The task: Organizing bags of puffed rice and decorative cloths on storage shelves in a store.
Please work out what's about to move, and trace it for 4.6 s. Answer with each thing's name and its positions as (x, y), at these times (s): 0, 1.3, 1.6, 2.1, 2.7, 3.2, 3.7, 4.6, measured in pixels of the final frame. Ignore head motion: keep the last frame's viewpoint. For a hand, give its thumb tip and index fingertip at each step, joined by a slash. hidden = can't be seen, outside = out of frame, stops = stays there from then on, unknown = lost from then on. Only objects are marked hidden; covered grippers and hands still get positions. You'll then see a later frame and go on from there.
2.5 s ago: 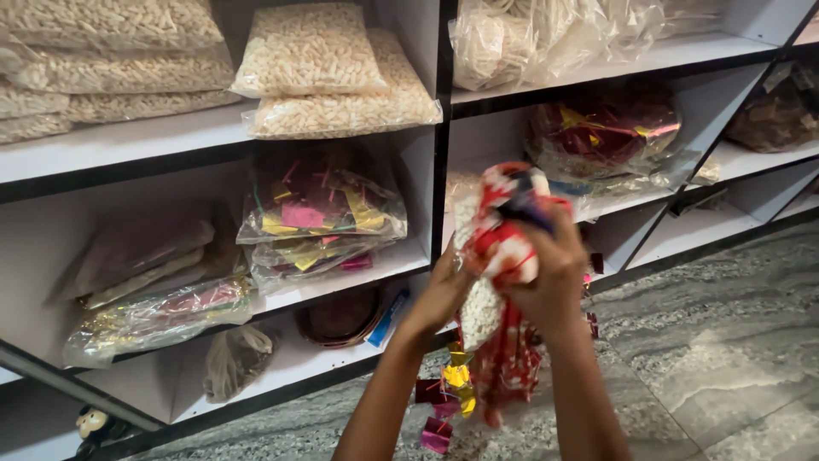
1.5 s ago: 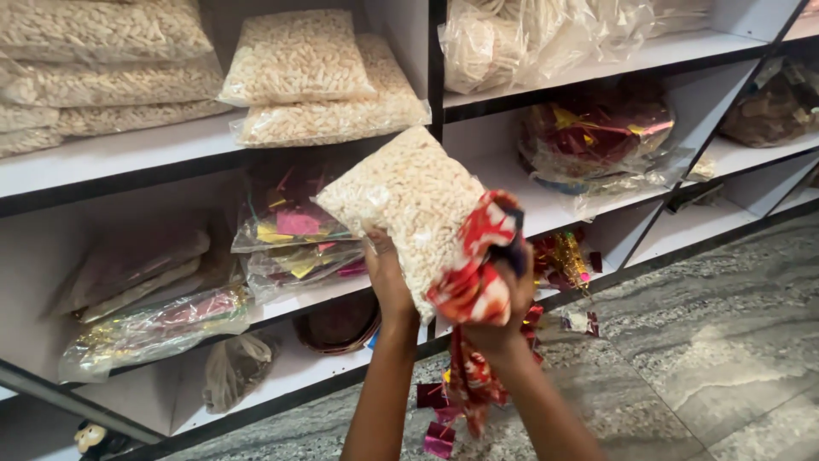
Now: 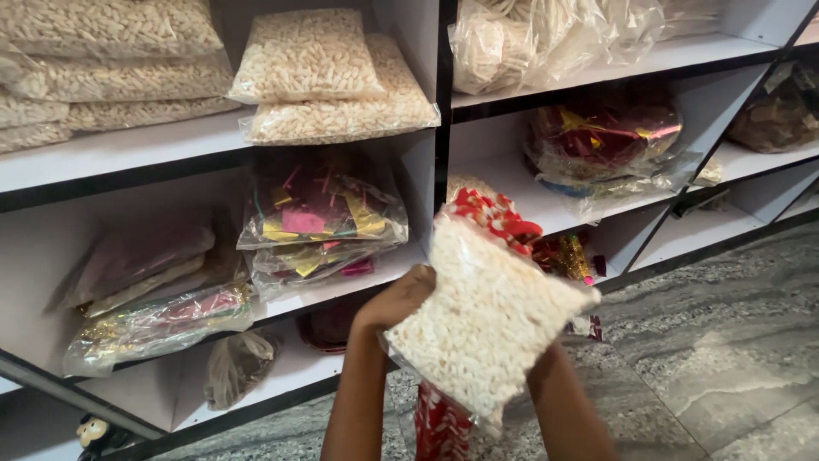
red floral cloth: (489, 220) (422, 280) (402, 261) (380, 250) (314, 239) (324, 259) (338, 280) (458, 384)
bag of puffed rice: (489, 314) (511, 198) (463, 181) stops
bag of puffed rice: (348, 115) (348, 115) (348, 115) (348, 115) (348, 115) (326, 116) (351, 143) (459, 220)
bag of puffed rice: (307, 58) (307, 58) (307, 58) (307, 58) (303, 50) (288, 56) (333, 89) (333, 89)
left hand: (435, 276)/(447, 271) (384, 241)/(388, 244) (383, 218)/(406, 210) (349, 210)/(387, 221) (295, 200)/(327, 200) (294, 209)/(319, 187) (282, 210)/(312, 179) (367, 222)/(421, 198)
right hand: (504, 241)/(497, 229) (533, 203)/(541, 195) (514, 208)/(515, 202) (449, 119)/(453, 108) (388, 64)/(388, 56) (326, 86)/(331, 92) (397, 184)/(407, 192) (461, 320)/(481, 257)

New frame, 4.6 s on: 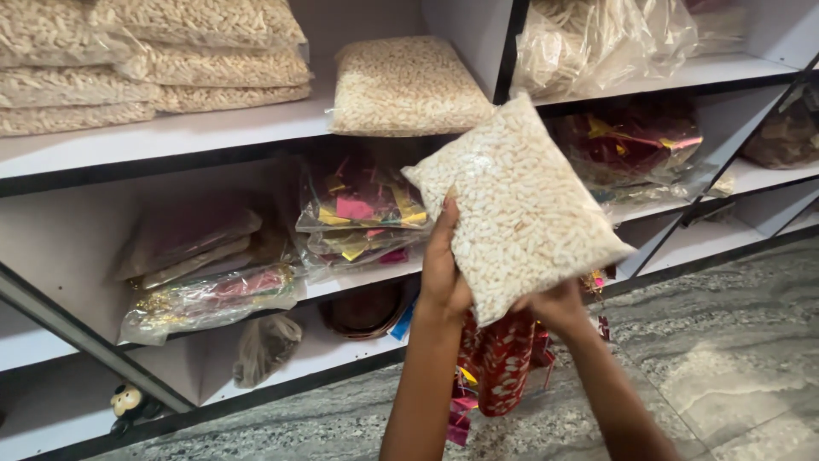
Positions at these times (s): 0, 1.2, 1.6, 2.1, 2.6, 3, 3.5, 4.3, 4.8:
red floral cloth: (502, 359) (573, 301) (557, 259) (580, 275) (592, 287) (583, 283) (538, 296) (572, 294) (581, 320)
bag of puffed rice: (516, 209) (517, 222) (522, 209) (530, 242) (542, 254) (530, 236) (459, 192) (477, 204) (499, 232)
left hand: (448, 202)/(491, 185) (499, 223)/(496, 217) (493, 218)/(511, 197) (521, 225)/(530, 212) (541, 243)/(534, 215) (498, 229)/(504, 223) (403, 208)/(414, 195) (417, 208)/(441, 183) (445, 205)/(455, 204)
right hand: (509, 300)/(523, 246) (549, 249)/(619, 196) (540, 258)/(566, 244) (573, 236)/(598, 209) (599, 229)/(617, 208) (593, 227)/(621, 199) (538, 243)/(561, 232) (617, 226)/(656, 216) (569, 267)/(596, 194)

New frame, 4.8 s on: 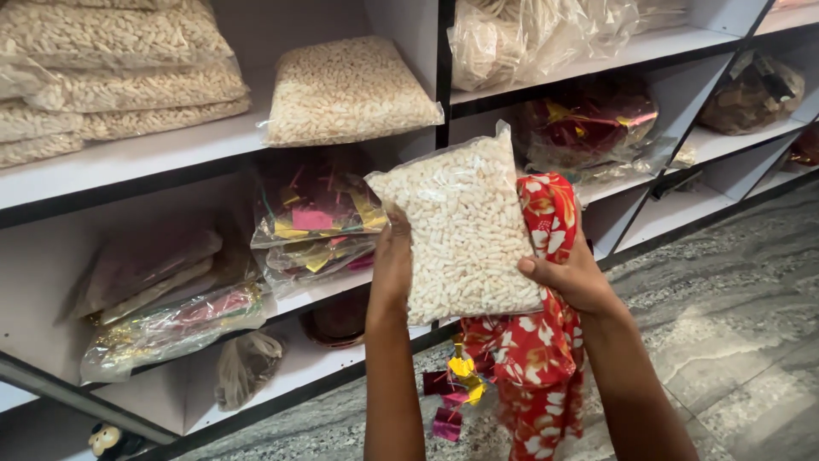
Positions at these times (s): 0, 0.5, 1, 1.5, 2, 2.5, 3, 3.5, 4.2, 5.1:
red floral cloth: (544, 314) (565, 302) (521, 302) (598, 301) (456, 283) (550, 292) (548, 289) (544, 272) (470, 287) (565, 300)
bag of puffed rice: (461, 230) (493, 223) (507, 212) (506, 232) (484, 200) (499, 249) (500, 262) (483, 244) (452, 196) (485, 195)
left hand: (395, 212)/(412, 207) (455, 221)/(419, 177) (497, 244)/(480, 197) (454, 220)/(492, 211) (434, 222)/(468, 215) (475, 235)/(478, 216) (480, 239)/(485, 221) (453, 229)/(467, 232) (404, 217)/(424, 204) (410, 210)/(442, 198)
right hand: (523, 262)/(548, 183) (552, 245)/(572, 184) (513, 264)/(534, 229) (612, 231)/(604, 197) (444, 303)/(457, 268) (553, 224)/(589, 195) (548, 226)/(582, 182) (556, 227)/(576, 188) (473, 279)/(465, 236) (554, 236)/(570, 194)

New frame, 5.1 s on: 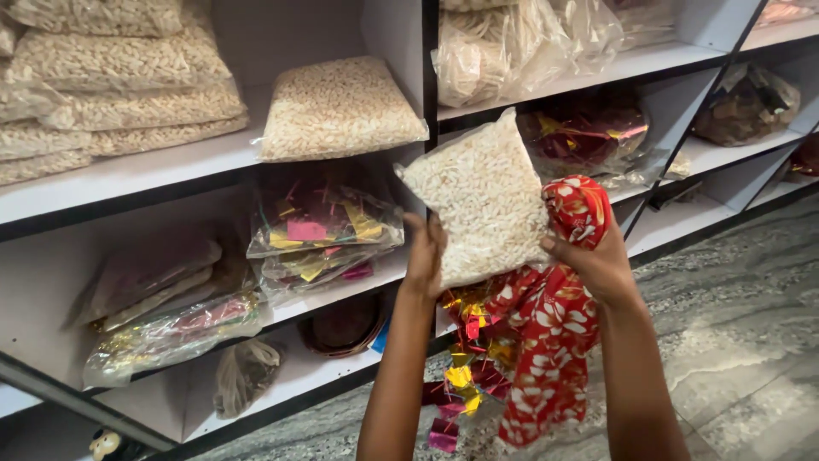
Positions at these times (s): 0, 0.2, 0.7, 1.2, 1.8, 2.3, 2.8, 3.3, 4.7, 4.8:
red floral cloth: (557, 305) (544, 291) (534, 288) (477, 308) (519, 281) (499, 298) (524, 295) (519, 278) (516, 305) (527, 295)
bag of puffed rice: (480, 202) (473, 212) (445, 194) (405, 183) (485, 196) (515, 197) (485, 220) (485, 214) (482, 228) (485, 231)
left hand: (408, 218)/(441, 206) (441, 231)/(459, 216) (470, 231)/(451, 207) (428, 216)/(407, 198) (487, 254)/(464, 218) (491, 271)/(484, 246) (489, 266)/(472, 234) (484, 258)/(463, 227) (495, 270)/(467, 223) (489, 269)/(469, 232)
right hand: (544, 242)/(560, 201) (534, 244)/(567, 196) (548, 243)/(566, 204) (451, 309)/(460, 273) (528, 248)/(591, 227) (498, 251)/(525, 230) (555, 219)/(585, 200) (546, 234)/(604, 192) (535, 227)/(568, 191) (550, 221)/(587, 185)

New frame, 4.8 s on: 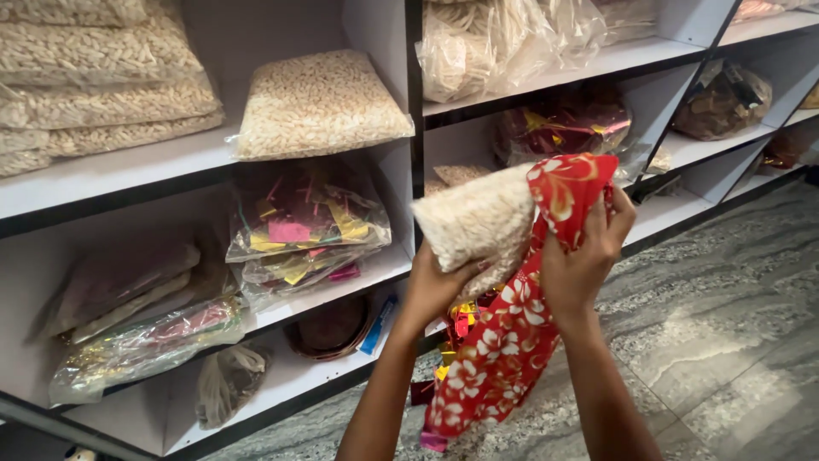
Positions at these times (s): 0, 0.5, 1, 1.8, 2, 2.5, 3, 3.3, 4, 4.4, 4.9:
red floral cloth: (522, 292) (514, 284) (505, 284) (536, 282) (527, 297) (530, 258) (489, 309) (505, 260) (508, 273) (491, 277) (482, 282)
bag of puffed rice: (479, 228) (437, 204) (444, 203) (450, 205) (453, 207) (485, 166) (440, 196) (461, 222) (473, 225) (505, 182) (470, 198)
left hand: (483, 266)/(462, 229) (433, 232)/(433, 217) (440, 231)/(442, 216) (438, 229)/(437, 212) (441, 226)/(438, 216) (444, 225)/(410, 194) (441, 231)/(437, 207) (473, 249)/(459, 214) (481, 268)/(488, 241) (474, 259)/(471, 212) (463, 260)/(461, 214)
right hand: (544, 216)/(581, 179) (518, 230)/(536, 193) (523, 225)/(545, 190) (557, 215)/(557, 203) (529, 232)/(531, 203) (526, 220)/(586, 175) (478, 281)/(476, 237) (510, 235)/(559, 206) (506, 226)/(531, 200) (487, 246)/(513, 216) (476, 249)/(509, 212)

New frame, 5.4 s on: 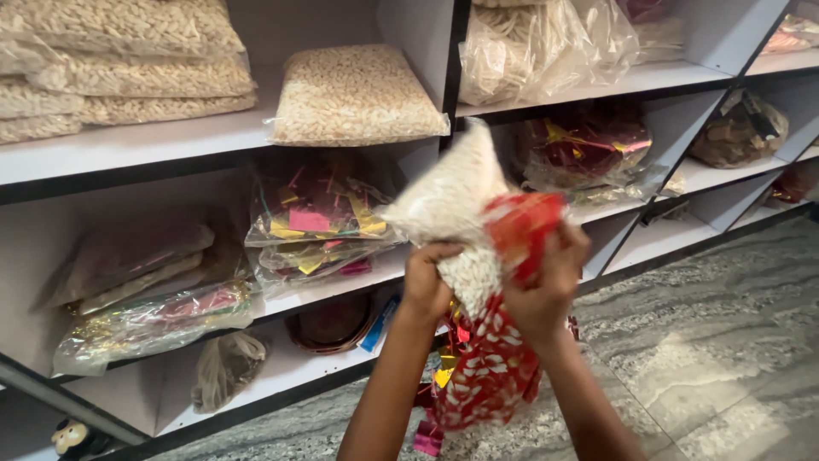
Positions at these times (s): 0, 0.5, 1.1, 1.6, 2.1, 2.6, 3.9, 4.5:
red floral cloth: (502, 301) (482, 325) (475, 326) (490, 318) (511, 301) (525, 304) (530, 310) (519, 332)
bag of puffed rice: (454, 211) (432, 204) (444, 209) (452, 210) (451, 217) (497, 246) (476, 248) (490, 236)
left hand: (453, 250)/(456, 227) (415, 236)/(423, 207) (422, 236)/(438, 216) (434, 236)/(443, 210) (441, 250)/(446, 230) (481, 278)/(489, 244) (431, 244)/(447, 232) (422, 235)/(398, 183)
right hand: (506, 255)/(537, 221) (476, 288)/(505, 254) (495, 296)/(524, 272) (506, 294)/(560, 263) (536, 262)/(562, 224) (556, 247)/(595, 219) (561, 239)/(576, 208) (526, 257)/(546, 214)

